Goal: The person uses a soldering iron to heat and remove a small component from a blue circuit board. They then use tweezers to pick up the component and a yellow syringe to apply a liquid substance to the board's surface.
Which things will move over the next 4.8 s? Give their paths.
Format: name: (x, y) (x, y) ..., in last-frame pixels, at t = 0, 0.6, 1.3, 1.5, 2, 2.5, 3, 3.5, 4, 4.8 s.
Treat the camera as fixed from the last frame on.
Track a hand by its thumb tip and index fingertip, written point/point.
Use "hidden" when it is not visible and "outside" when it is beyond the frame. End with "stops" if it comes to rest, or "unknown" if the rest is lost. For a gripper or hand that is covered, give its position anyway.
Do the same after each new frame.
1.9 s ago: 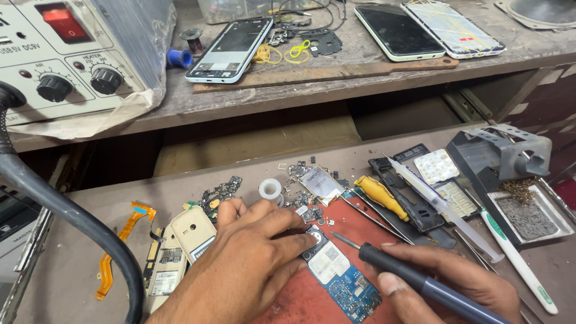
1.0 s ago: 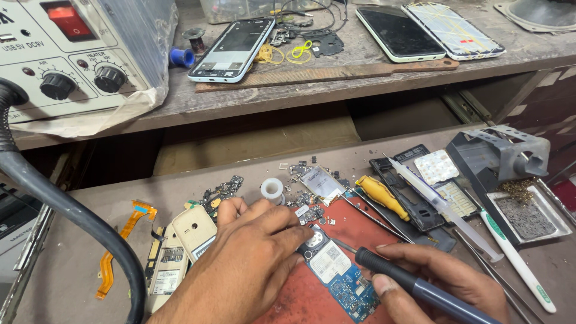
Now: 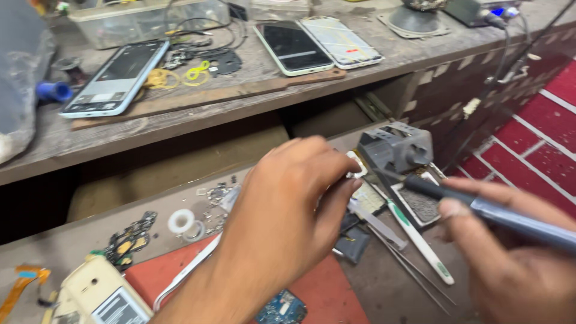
blue-grey soldering iron: (481, 207) (511, 148) (463, 152) stops
blue circuit board: (279, 308) (279, 308) (279, 308) (279, 308) (279, 308) (279, 308) (275, 290) (286, 290) (266, 281) (275, 272)
straight metal tweezers: (290, 221) (290, 221) (290, 221) (290, 221) (318, 237) (364, 216) (396, 207) (387, 213) (386, 214) (376, 233)
left hand: (353, 187)/(352, 175) (409, 133)/(412, 126) (354, 159)/(371, 145) (292, 219)/(295, 219) (282, 228)/(292, 228) (303, 231)/(311, 220) (245, 288)/(266, 263) (250, 285)/(263, 285) (244, 279)/(264, 259) (271, 275)/(275, 262)
right hand: (448, 205)/(446, 182) (465, 137)/(468, 133) (443, 173)/(461, 163) (419, 213)/(430, 212) (364, 253)/(372, 240) (345, 232)/(349, 187) (411, 204)/(403, 192) (375, 220)/(387, 197) (370, 225)/(386, 199) (331, 249)/(348, 224)

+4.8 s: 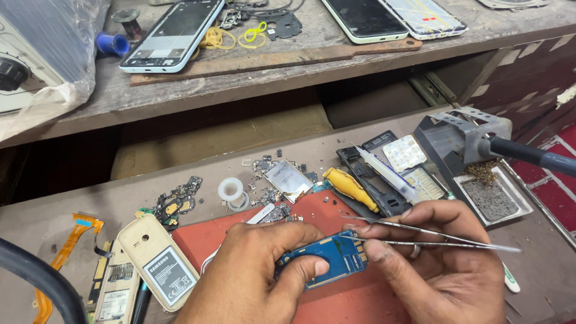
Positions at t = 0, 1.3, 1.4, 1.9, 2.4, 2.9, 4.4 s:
blue circuit board: (315, 261) (316, 262) (315, 262) (316, 263) (309, 263) (312, 269) (318, 274)
straight metal tweezers: (430, 238) (435, 252) (434, 252) (429, 247) (430, 266) (427, 284) (421, 288)
left hand: (316, 265)/(319, 251) (316, 268)/(319, 256) (316, 269)/(319, 256) (312, 267)/(314, 253) (327, 265)/(316, 261) (335, 261)/(311, 270) (339, 269)/(315, 265)
right hand: (382, 248)/(406, 224) (386, 252)/(412, 238) (383, 250)/(412, 237) (380, 250)/(406, 241) (376, 258)/(400, 254) (380, 266)/(410, 273) (376, 268)/(409, 275)

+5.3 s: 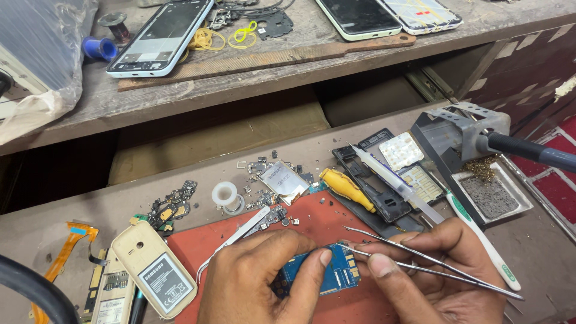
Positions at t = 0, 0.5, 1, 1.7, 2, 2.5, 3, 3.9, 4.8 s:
blue circuit board: (311, 272) (309, 272) (306, 254) (241, 223) (275, 242) (301, 256) (306, 268) hidden (301, 259)
straight metal tweezers: (432, 266) (431, 272) (431, 251) (300, 240) (320, 222) stops
yellow-handled screwdriver: (346, 187) (346, 187) (346, 187) (346, 187) (334, 181) (354, 154) (406, 166) (434, 178) (374, 209)
left hand: (322, 258)/(312, 254) (325, 263)/(314, 253) (313, 242)/(307, 222) (225, 196)/(224, 161) (263, 215)/(263, 183) (293, 250)/(306, 227) (315, 298)/(313, 238) (337, 234)/(341, 230) (312, 289)/(306, 245)
right hand: (387, 259)/(414, 249) (385, 262)/(403, 248) (394, 242)/(404, 227) (340, 242)/(321, 229) (349, 198)/(346, 178) (351, 172)/(369, 146) (395, 185)/(417, 123) (416, 193)/(448, 148) (364, 232)/(402, 179)

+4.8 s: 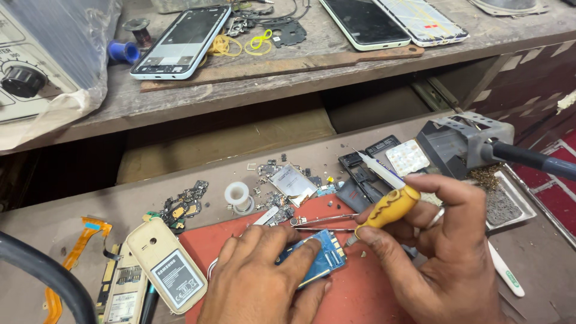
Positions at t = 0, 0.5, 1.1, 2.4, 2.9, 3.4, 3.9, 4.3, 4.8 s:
yellow-handled screwdriver: (385, 212) (383, 224) (382, 229) (372, 247) (427, 245) (491, 243) (482, 241) (470, 238) (449, 236)
right hand: (374, 235)/(413, 184) (371, 244)/(414, 197) (371, 249)/(411, 202) (378, 246)/(395, 213) (376, 235)/(373, 222) (388, 236)/(394, 216) (392, 240)/(388, 232) (377, 237)/(383, 211) (383, 229)/(382, 205)

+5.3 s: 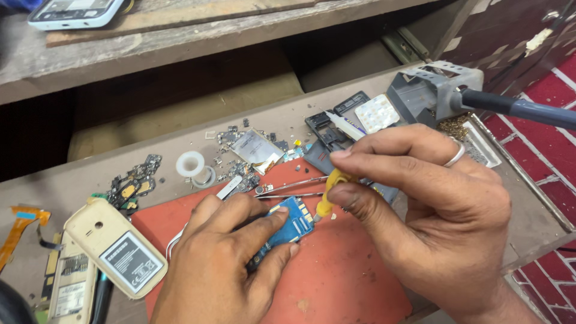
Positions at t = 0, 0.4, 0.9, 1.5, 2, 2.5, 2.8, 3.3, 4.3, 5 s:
right hand: (336, 192)/(340, 154) (323, 200)/(333, 152) (328, 191)/(332, 150) (337, 196)/(336, 161) (337, 194)/(337, 157) (350, 200)/(348, 166) (357, 194)/(360, 158) (355, 188)/(349, 157) (354, 198)/(359, 158) (348, 196)/(360, 160)

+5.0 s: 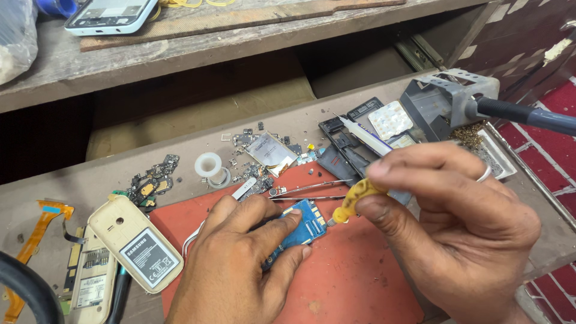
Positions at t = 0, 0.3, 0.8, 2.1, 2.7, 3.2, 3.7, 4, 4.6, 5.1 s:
blue circuit board: (293, 232) (293, 232) (294, 233) (311, 216) (280, 246) (295, 235) (301, 239) stops
yellow-handled screwdriver: (356, 198) (357, 201) (369, 197) (386, 194) (406, 176) (407, 167) (373, 179) (366, 178) (357, 181) (336, 185)
left hand: (299, 254)/(296, 219) (300, 253)/(295, 219) (301, 255)/(296, 219) (320, 242)/(315, 237) (275, 185)/(289, 177) (307, 255)/(286, 210) (302, 263)/(293, 221) (304, 264)/(295, 220) stops
right hand: (364, 200)/(378, 164) (362, 208)/(375, 168) (372, 210)/(393, 164) (396, 199)/(420, 151) (417, 183)/(452, 143) (418, 174)/(466, 122) (379, 185)/(403, 146) (370, 183)/(392, 147) (359, 187)/(379, 150) (346, 185)/(347, 162)

